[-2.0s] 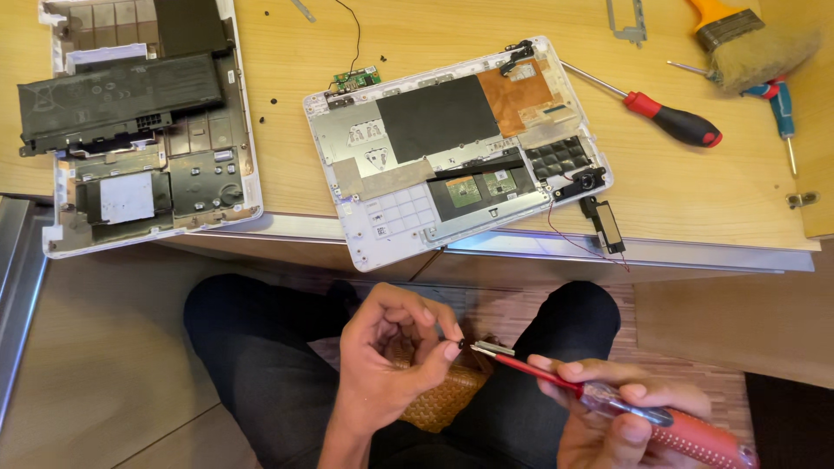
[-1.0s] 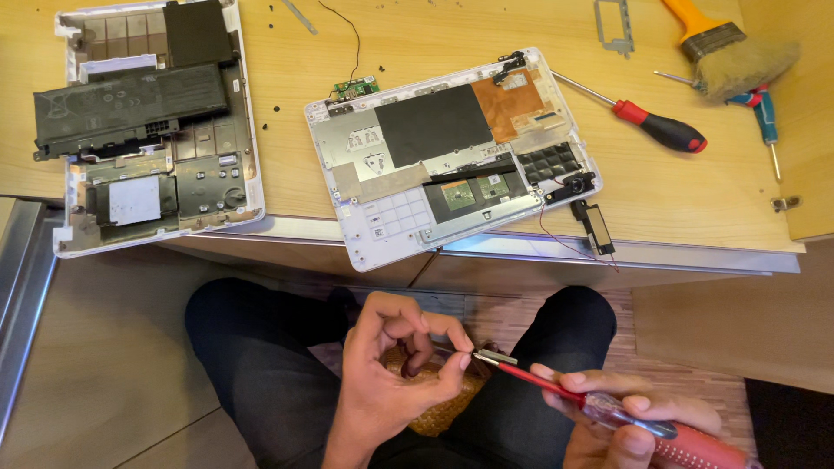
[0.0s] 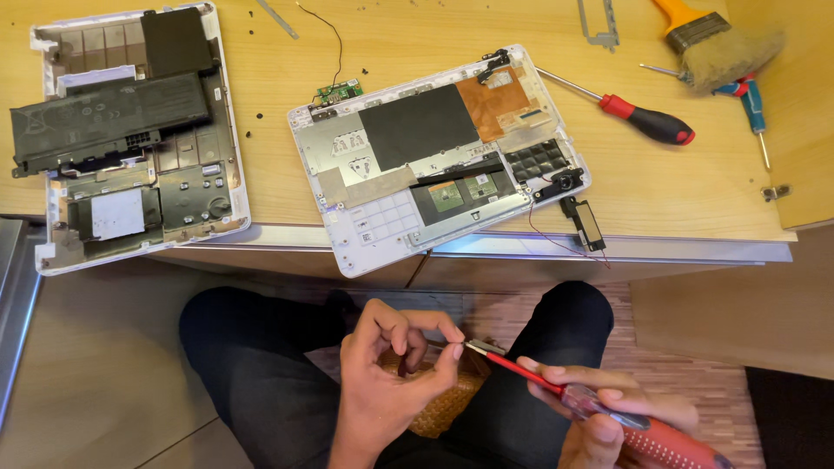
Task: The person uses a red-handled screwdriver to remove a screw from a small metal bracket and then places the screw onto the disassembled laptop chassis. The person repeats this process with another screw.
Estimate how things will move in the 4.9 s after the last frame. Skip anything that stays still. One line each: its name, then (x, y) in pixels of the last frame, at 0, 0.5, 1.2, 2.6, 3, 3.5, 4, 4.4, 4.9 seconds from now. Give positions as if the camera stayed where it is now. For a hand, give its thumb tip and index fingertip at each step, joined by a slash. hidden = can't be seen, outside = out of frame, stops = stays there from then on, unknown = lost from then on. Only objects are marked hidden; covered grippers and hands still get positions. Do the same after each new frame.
red dotted-handle tester screwdriver: (593, 405) (616, 417) (618, 391) (599, 366) (589, 369) (606, 351) (621, 156) (617, 158) (610, 164)
small silver metal bar: (487, 347) (500, 367) (511, 344) hidden hidden (510, 323) hidden hidden hidden
tiny black screw: (464, 343) (477, 363) (487, 342) (484, 324) (475, 325) hidden hidden hidden hidden
left hand: (458, 349)/(397, 354) (471, 367)/(400, 365) (479, 346)/(432, 344) (478, 325)/(457, 322) (468, 327)/(446, 328) (461, 329)/(449, 318) (445, 330)/(439, 322) (442, 323)/(436, 318) (434, 321)/(428, 314)
right hand: (609, 420)/(614, 403) (628, 407)/(633, 420) (634, 395)/(641, 385) (612, 370)/(622, 360) (601, 371)/(610, 361) (633, 344)/(637, 342) (592, 146)/(619, 135) (591, 149)/(613, 148) (584, 157)/(609, 154)

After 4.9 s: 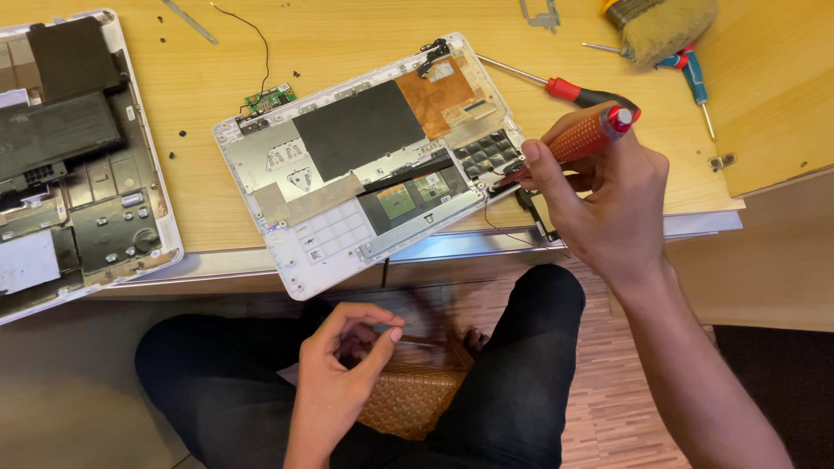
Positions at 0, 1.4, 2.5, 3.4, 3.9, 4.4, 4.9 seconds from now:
red dotted-handle tester screwdriver: (554, 154) (571, 165) (556, 181) (598, 317) (587, 346) (560, 336) (560, 332)
small silver metal bar: hidden hidden hidden (481, 310) (488, 357) (461, 336) (467, 314)
left hand: (397, 331)/(390, 325) (397, 327)/(393, 322) (434, 248)/(440, 247) (465, 323)/(482, 305) (467, 354)/(470, 351) (440, 341)/(452, 329) (458, 321)/(460, 321)
right hand: (528, 149)/(552, 143) (552, 152)/(563, 154) (527, 171)/(550, 176) (629, 309)/(622, 297) (630, 349)/(608, 327) (596, 342)/(579, 324) (595, 343)/(591, 327)

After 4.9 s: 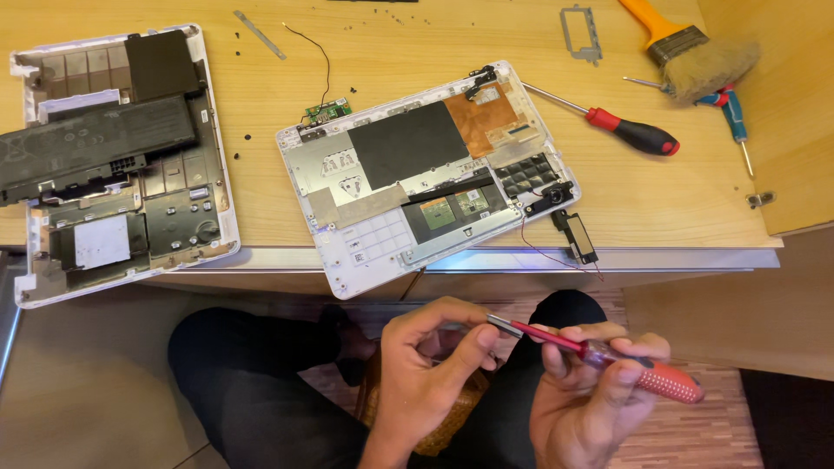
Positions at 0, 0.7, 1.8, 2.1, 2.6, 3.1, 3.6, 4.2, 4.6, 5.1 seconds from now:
red dotted-handle tester screwdriver: (593, 353) (595, 368) (573, 349) (548, 321) (549, 335) (559, 343) (566, 357) (565, 358) (563, 359) (555, 376)
small silver metal bar: (504, 326) (499, 329) (484, 322) (466, 308) (475, 319) (484, 322) (486, 335) (481, 329) (484, 336) (465, 330)
left hand: (496, 332)/(496, 333) (491, 327)/(493, 330) (477, 321)/(487, 321) (456, 310)/(470, 305) (468, 316)/(475, 311) (477, 324)/(480, 316) (479, 330)/(488, 328) (473, 325)/(485, 321) (475, 330)/(486, 330) (458, 327)/(465, 325)
right hand: (629, 366)/(624, 351) (625, 385)/(634, 369) (606, 355)/(602, 345) (579, 332)/(571, 314) (583, 339)/(571, 326) (593, 349)/(582, 335) (603, 368)/(592, 350) (600, 370)/(592, 355) (600, 367)/(584, 350) (584, 388)/(588, 379)

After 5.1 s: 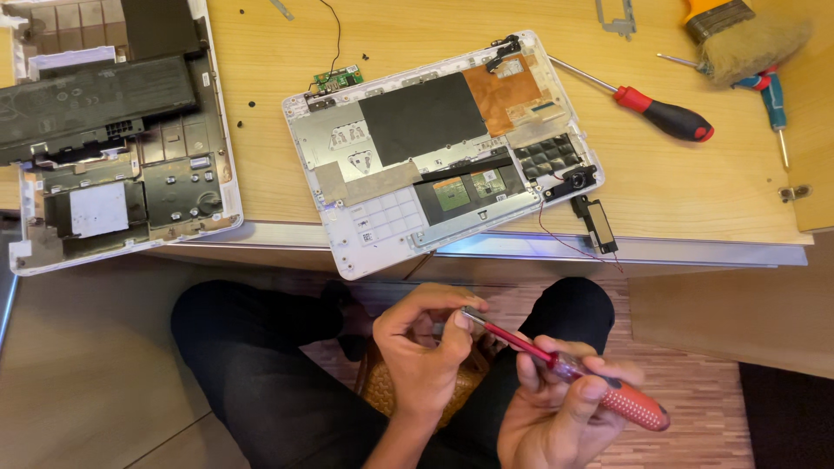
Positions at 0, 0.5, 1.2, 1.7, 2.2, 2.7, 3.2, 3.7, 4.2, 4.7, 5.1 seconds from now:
red dotted-handle tester screwdriver: (564, 365) (569, 375) (572, 356) (586, 365) (537, 337) (483, 349) (550, 382) (553, 383) (514, 364) (549, 335) (491, 185)
small silver metal bar: (474, 314) (478, 312) (481, 330) (459, 319) (472, 329) (485, 339) (498, 350) hidden hidden hidden hidden
tiny black screw: hidden hidden hidden hidden hidden hidden hidden (509, 348) (486, 341) (363, 301) (383, 296)
left hand: (467, 311)/(474, 309) (469, 303)/(477, 308) (473, 320)/(481, 325) (456, 307)/(458, 315) (431, 294)/(437, 286) (433, 293)/(448, 242) (490, 342)/(504, 310) (525, 355)/(518, 344) (503, 349)/(497, 344) (358, 294)/(356, 297) (392, 302)/(392, 303)
right hand: (595, 379)/(598, 369) (595, 392)/(606, 383) (614, 355)/(600, 347) (635, 369)/(611, 359) (498, 328)/(503, 331) (438, 347)/(449, 329) (496, 358)/(505, 347) (510, 355)/(509, 346) (482, 351)/(481, 350) (509, 308)/(507, 302) (444, 199)/(463, 190)

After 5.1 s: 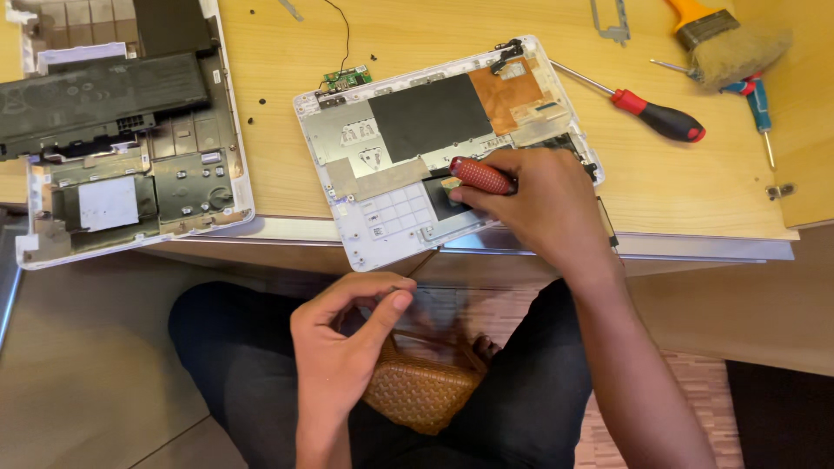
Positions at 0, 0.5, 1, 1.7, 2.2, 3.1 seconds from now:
red dotted-handle tester screwdriver: (498, 181) (600, 270) (597, 291) (625, 317) (626, 320) (575, 370)
tiny black screw: (396, 288) (470, 289) (497, 324) hidden hidden hidden
left hand: (405, 293)/(405, 294) (475, 301)/(484, 288) (498, 334)/(504, 321) (514, 344)/(513, 339) (516, 336)/(512, 330) (488, 394)/(475, 368)
right hand: (452, 194)/(470, 186) (657, 244)/(604, 274) (687, 292)/(602, 290) (700, 325)/(618, 320) (708, 328)/(624, 317) (588, 382)/(562, 359)

